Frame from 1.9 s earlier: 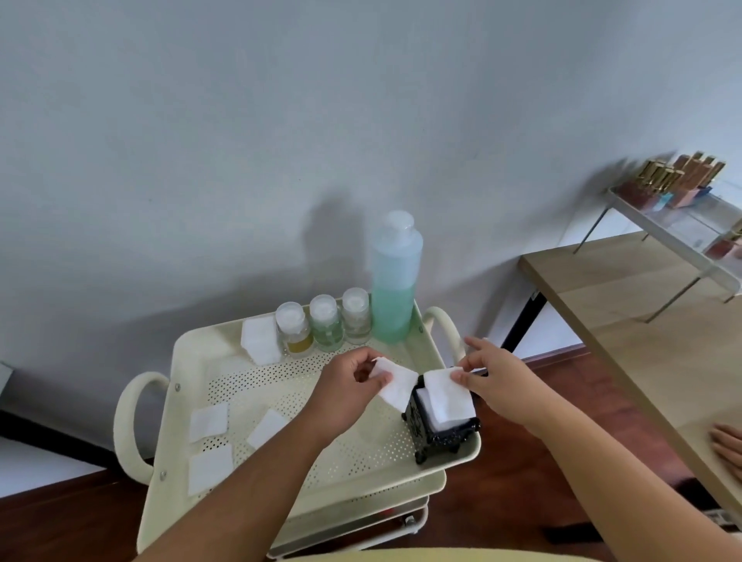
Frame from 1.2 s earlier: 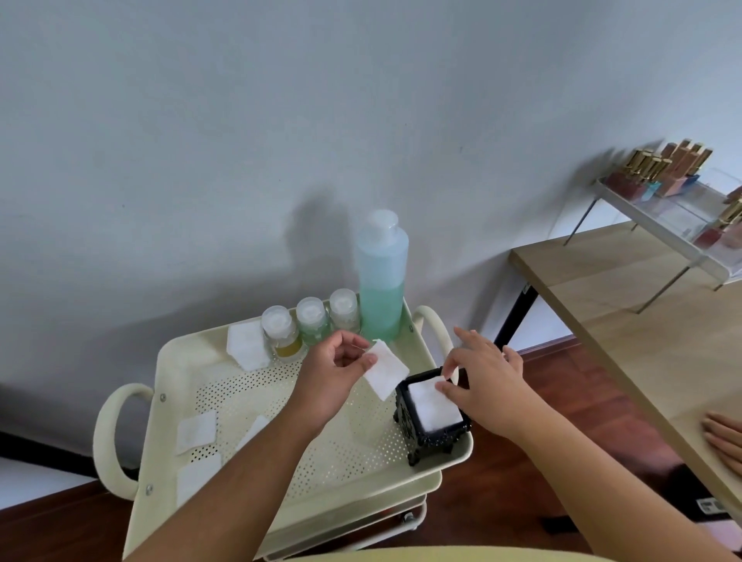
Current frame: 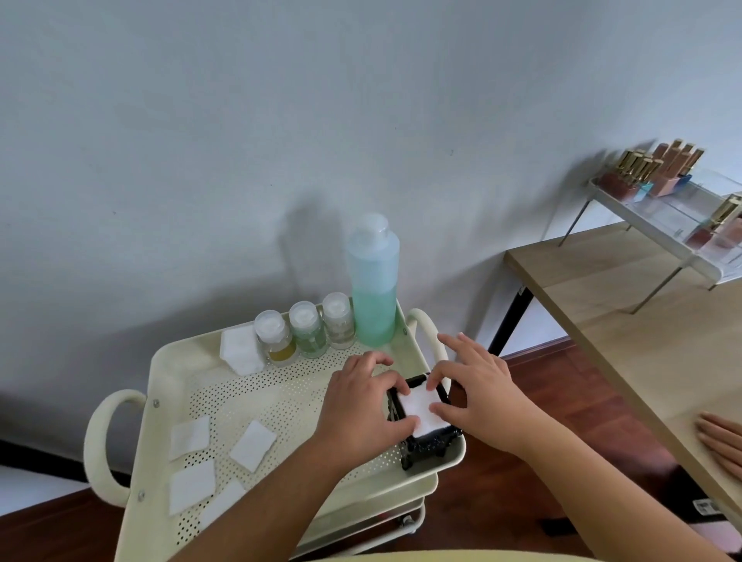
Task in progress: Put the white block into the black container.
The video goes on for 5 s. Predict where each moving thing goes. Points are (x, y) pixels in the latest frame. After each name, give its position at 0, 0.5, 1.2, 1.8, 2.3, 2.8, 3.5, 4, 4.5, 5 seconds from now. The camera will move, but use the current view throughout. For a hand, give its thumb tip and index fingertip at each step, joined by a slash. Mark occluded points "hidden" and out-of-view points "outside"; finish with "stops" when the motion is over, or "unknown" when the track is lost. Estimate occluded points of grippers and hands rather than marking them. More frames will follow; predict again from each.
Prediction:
white square cotton pad: (253, 445) (253, 445) (253, 445) (254, 443) (254, 425) (323, 368) (422, 404) (425, 408) hidden hidden
white square cotton pad: (223, 503) (223, 503) (223, 503) (234, 498) (234, 486) (280, 409) (367, 400) (373, 395) (428, 402) (424, 409)
left hand: (420, 417)/(410, 390) (425, 419)/(410, 391) (257, 427)/(254, 413) (241, 493)/(234, 467) (245, 470)/(239, 468) (299, 395)/(284, 396) (364, 385)/(361, 390) (361, 378)/(369, 386) (410, 393)/(407, 373) (408, 395)/(407, 381)
right hand: (426, 405)/(426, 389) (424, 420)/(423, 397) (274, 441)/(274, 432) (253, 444)/(269, 414) (264, 436)/(264, 427) (329, 364)/(335, 375) (427, 384)/(431, 398) (441, 375)/(449, 366) (432, 391)/(443, 408) (428, 398)/(443, 403)

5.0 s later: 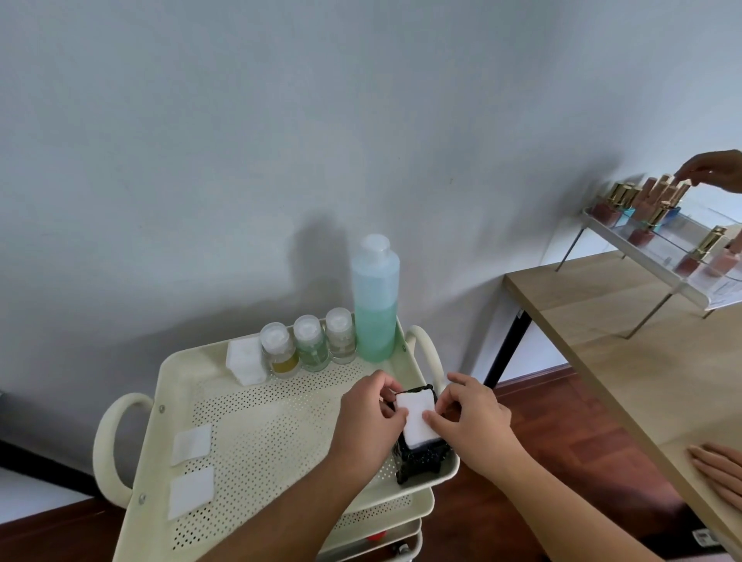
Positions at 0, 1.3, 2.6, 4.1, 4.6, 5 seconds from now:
white square cotton pad: (417, 417) (387, 410) (387, 410) hidden hidden hidden
white square cotton pad: (191, 444) (191, 444) (230, 395) (417, 413) stops
white square cotton pad: (190, 492) (190, 492) (215, 427) (360, 385) (356, 391) (359, 394)
left hand: (404, 406)/(403, 392) (214, 476)/(197, 453) (247, 419)/(222, 431) (362, 385)/(369, 379) (358, 388)/(365, 380) (358, 394)/(365, 383)
right hand: (423, 410)/(437, 414) (207, 441)/(203, 437) (242, 384)/(244, 386) (408, 389)/(410, 397) (413, 395)/(410, 392) (419, 385)/(416, 392)

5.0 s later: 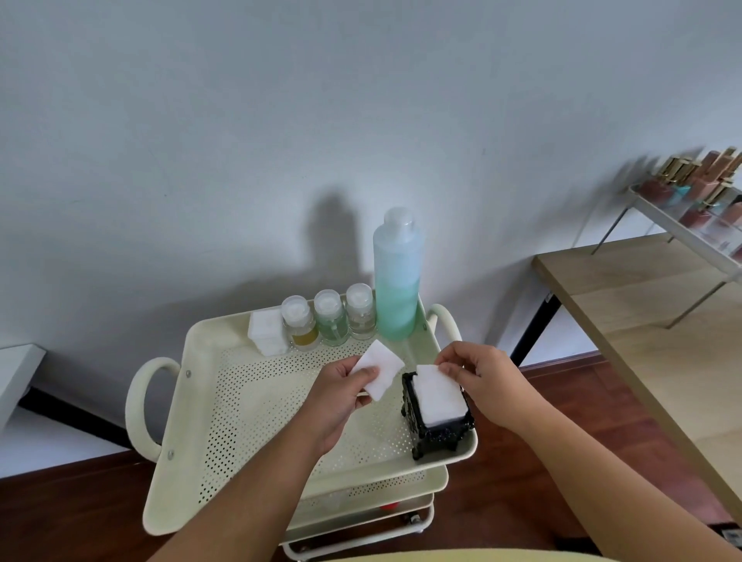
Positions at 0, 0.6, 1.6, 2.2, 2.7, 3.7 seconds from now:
white square cotton pad: (439, 393) (438, 396) (444, 410) hidden hidden hidden
white square cotton pad: (378, 370) (386, 375) (452, 375) (438, 393) stops
left hand: (377, 369)/(385, 359) (385, 380)/(387, 364) (433, 405)/(417, 369) (432, 422)/(417, 371) (432, 399)/(426, 368) (438, 409)/(428, 381)
right hand: (439, 364)/(437, 371) (432, 370)/(428, 372) (450, 357)/(447, 366) (434, 372)/(438, 373) (437, 370)/(444, 370) (439, 403)/(436, 378)

